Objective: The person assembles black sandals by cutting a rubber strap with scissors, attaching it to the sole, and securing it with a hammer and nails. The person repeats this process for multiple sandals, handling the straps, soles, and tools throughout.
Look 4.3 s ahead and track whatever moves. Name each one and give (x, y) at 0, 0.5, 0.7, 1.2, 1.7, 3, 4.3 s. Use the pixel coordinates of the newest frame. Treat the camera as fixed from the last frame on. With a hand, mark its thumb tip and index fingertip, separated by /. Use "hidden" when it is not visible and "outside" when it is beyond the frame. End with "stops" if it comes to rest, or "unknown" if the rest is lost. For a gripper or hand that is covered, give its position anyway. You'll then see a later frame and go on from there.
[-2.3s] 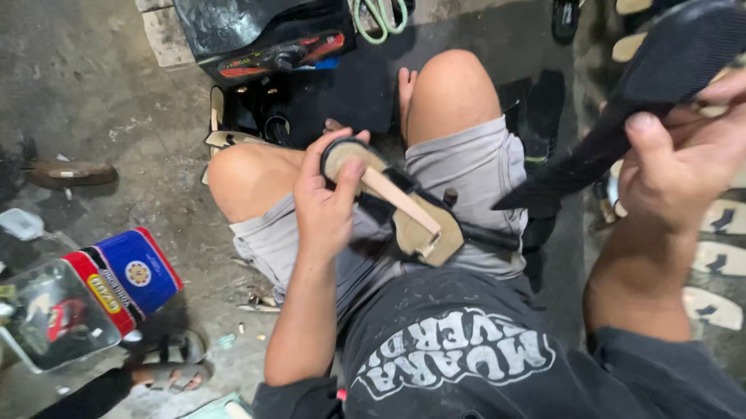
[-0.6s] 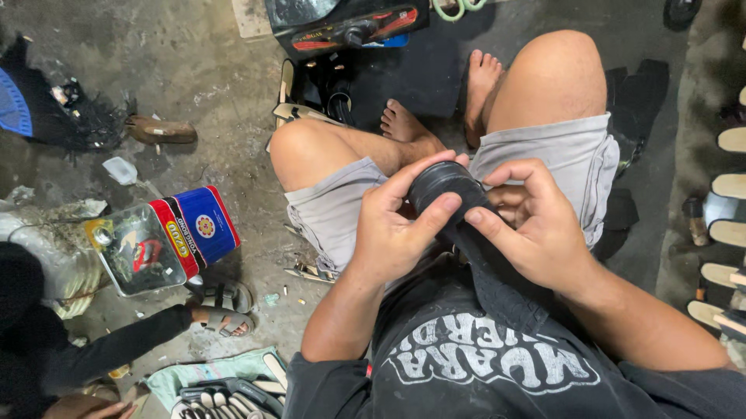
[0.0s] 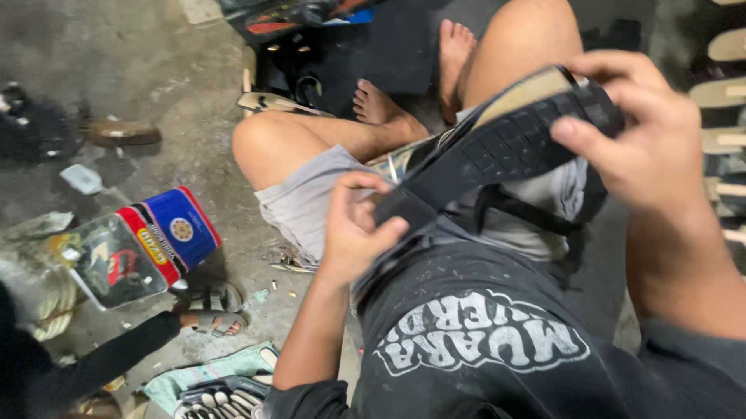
black sandal with gold toe ornament: (484, 130) (480, 146) (478, 145) (442, 166) (431, 167) (422, 164) (454, 141)
black rubber outsole: (495, 151) (489, 167) (485, 167) (448, 181) (437, 179) (416, 153) (451, 132)
left hand: (406, 224)/(379, 177) (462, 204)/(461, 175) (459, 202)/(462, 178) (424, 178)/(413, 123) (413, 152)/(412, 125) (310, 153)/(304, 138) (473, 152)/(449, 146)
right hand: (555, 132)/(574, 114) (514, 139)/(524, 109) (512, 133)/(525, 107) (464, 151)/(470, 133) (440, 146)/(454, 118) (489, 155)/(490, 117) (508, 146)/(502, 115)

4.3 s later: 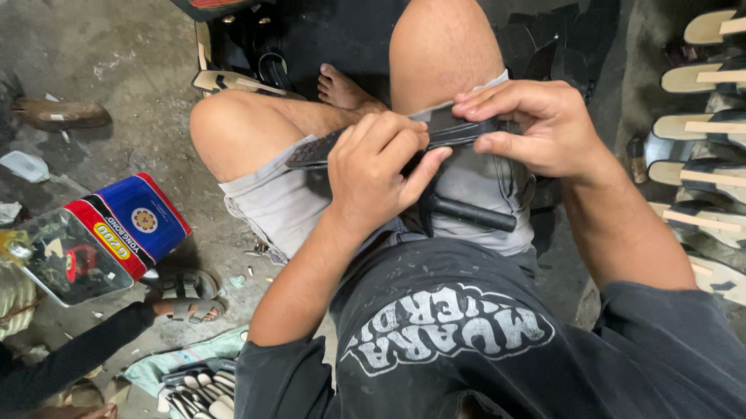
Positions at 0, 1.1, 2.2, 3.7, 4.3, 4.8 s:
black sandal with gold toe ornament: (425, 142) (460, 242) (430, 191) (382, 114) (366, 155) (374, 180)
black rubber outsole: (422, 133) (463, 210) (429, 167) hidden hidden hidden
left hand: (444, 155)/(419, 149) (432, 260)/(420, 238) (400, 235)/(379, 212) (391, 181)/(367, 142) (343, 180)/(342, 153) (357, 210)/(351, 176)
right hand: (482, 145)/(475, 114) (482, 309)/(458, 261) (412, 229)/(419, 209) (406, 170)/(397, 145) (407, 189)/(393, 189) (415, 206)/(399, 200)

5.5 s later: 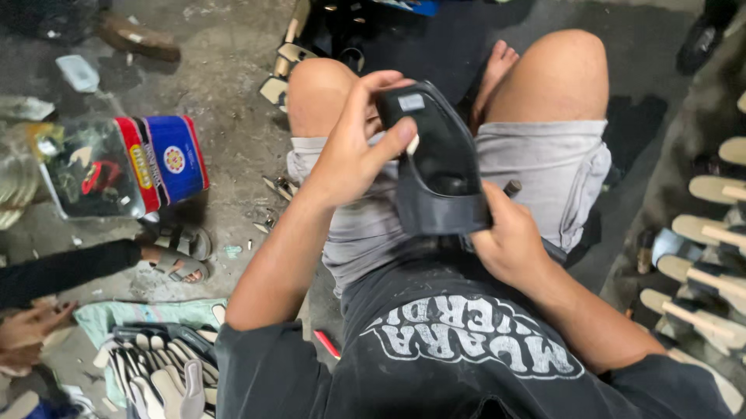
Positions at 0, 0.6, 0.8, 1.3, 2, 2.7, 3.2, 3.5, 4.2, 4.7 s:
black sandal with gold toe ornament: (437, 163) (443, 187) (449, 187) (466, 198) (470, 185) (466, 183) (465, 194) (475, 190) (478, 204) (472, 215)
black rubber outsole: hidden (456, 189) (461, 188) (478, 200) (485, 185) (479, 185) (480, 192) (492, 187) (501, 200) (497, 211)
black-handled hammer: (527, 221) (505, 221) (593, 218) (536, 249) (545, 235) (543, 245) (559, 227) (580, 232) (603, 247) (618, 241)
left hand: (419, 141)/(405, 86) (457, 159)/(447, 81) (469, 160)/(454, 84) (462, 245)/(473, 139) (464, 249)/(478, 138) (464, 251)/(458, 104) (469, 232)/(468, 108) (478, 229)/(486, 109) (486, 236)/(506, 146) (490, 225)/(500, 173)
right hand: (468, 220)/(461, 189) (517, 241)/(510, 201) (546, 225)/(577, 187) (496, 248)/(502, 239) (504, 244)/(508, 236) (503, 255)/(504, 247) (507, 237)/(508, 226) (516, 233)/(522, 228) (526, 239)/(536, 235) (531, 226)/(542, 222)

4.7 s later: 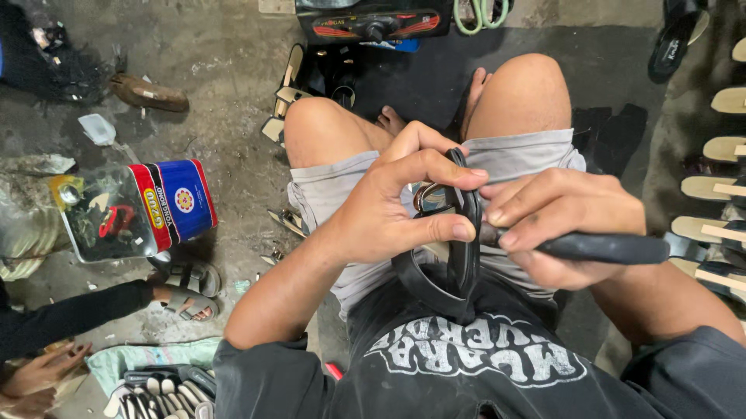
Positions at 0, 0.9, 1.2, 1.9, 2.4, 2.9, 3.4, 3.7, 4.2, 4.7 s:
black sandal with gold toe ornament: (449, 233) (447, 209) (450, 223) (453, 235) (456, 239) (461, 234) (461, 233) (465, 235) (465, 226) (463, 221)
black rubber outsole: (472, 227) (466, 205) (467, 224) (465, 241) (464, 240) (466, 235) (467, 234) (471, 234) (471, 217) (470, 213)
black-handled hammer: (577, 246) (585, 241) (548, 253) (551, 274) (553, 295) (549, 281) (547, 286) (551, 293) (563, 286) (565, 292)
left hand: (467, 240)/(470, 192) (467, 237)/(485, 137) (466, 258)/(486, 175) (470, 284)/(496, 249) (473, 310)/(484, 221) (469, 291)/(475, 214) (472, 298)/(488, 230) (477, 313)/(495, 230) (514, 278)/(499, 242) (518, 283)/(505, 245)
right hand: (506, 238)/(513, 233) (518, 247)/(521, 233) (498, 260)/(497, 253) (508, 287)/(506, 277) (515, 314)/(508, 303) (508, 298)/(501, 289) (504, 304)/(499, 293) (506, 306)/(503, 296) (509, 271)/(521, 252) (519, 280)/(525, 258)

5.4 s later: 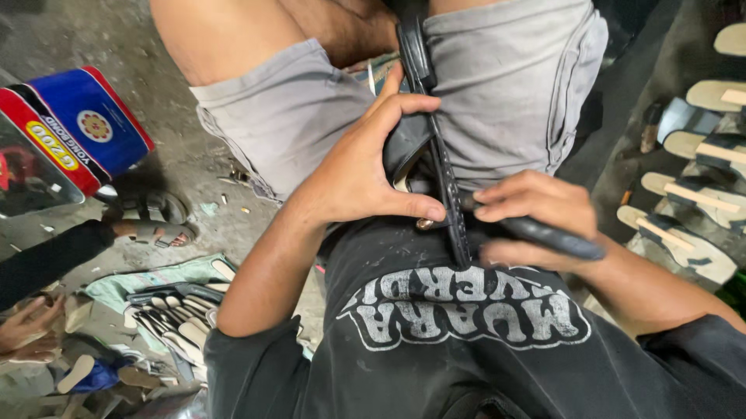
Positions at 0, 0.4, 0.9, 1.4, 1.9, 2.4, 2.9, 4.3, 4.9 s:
black sandal with gold toe ornament: (422, 142) (430, 147) (429, 153) (436, 155) (467, 152) (479, 147) (467, 166) (478, 206) (467, 184)
black rubber outsole: (439, 142) (444, 144) (448, 150) (452, 153) (485, 150) (496, 143) (484, 159) (497, 197) (484, 178)
black-handled hammer: (534, 230) (547, 222) (550, 205) (544, 203) (577, 219) (586, 177) (584, 205) (607, 164) (591, 145)
left hand: (435, 220)/(427, 94) (447, 233)/(437, 107) (445, 231)/(440, 109) (458, 232)/(449, 120) (481, 238)/(494, 125) (468, 177)/(431, 15) (470, 191)/(454, 31) (471, 195)/(485, 79) (455, 204)/(455, 53)
right hand: (483, 253)/(486, 211) (490, 237)/(492, 227) (500, 232)/(495, 223) (495, 234)/(487, 228) (517, 231)/(518, 221) (521, 196)/(522, 183) (514, 220)/(517, 210) (527, 205)/(514, 186) (534, 157)/(532, 137)

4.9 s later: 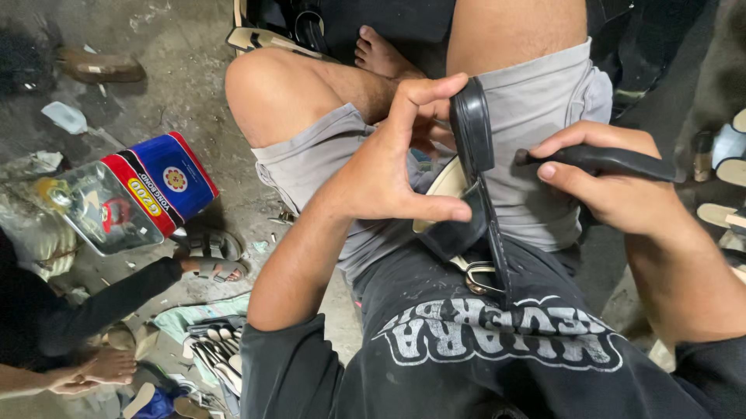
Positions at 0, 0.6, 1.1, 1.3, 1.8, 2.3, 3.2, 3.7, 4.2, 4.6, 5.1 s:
black sandal with gold toe ornament: (469, 198) (462, 168) (452, 164) (446, 169) (442, 168) (438, 167) (428, 94) (399, 125) (391, 166) (384, 174) (344, 123)
black rubber outsole: (484, 192) (480, 166) (464, 162) (460, 167) (455, 166) (450, 165) hidden hidden hidden hidden hidden
black-handled hammer: (597, 159) (584, 215) (551, 214) (545, 216) (534, 207) (528, 202) (507, 224) (493, 238) stops
left hand: (460, 216)/(450, 87) (477, 252)/(502, 141) (474, 235)/(473, 144) (463, 236)/(465, 140) (461, 236)/(457, 139) (453, 234)/(447, 141) (368, 184)/(408, 165) (383, 123)/(393, 112) (323, 161)/(333, 99) (332, 131)/(342, 90) (262, 116)/(360, 75)
right hand: (544, 173)/(541, 154) (545, 247)/(538, 235) (519, 239)/(516, 228) (513, 242)/(509, 232) (498, 235)/(493, 224) (495, 236)/(485, 221) (471, 174)/(466, 132) (432, 166)/(424, 155) (438, 191)/(430, 180) (429, 197)/(418, 186) (403, 176)/(391, 153)

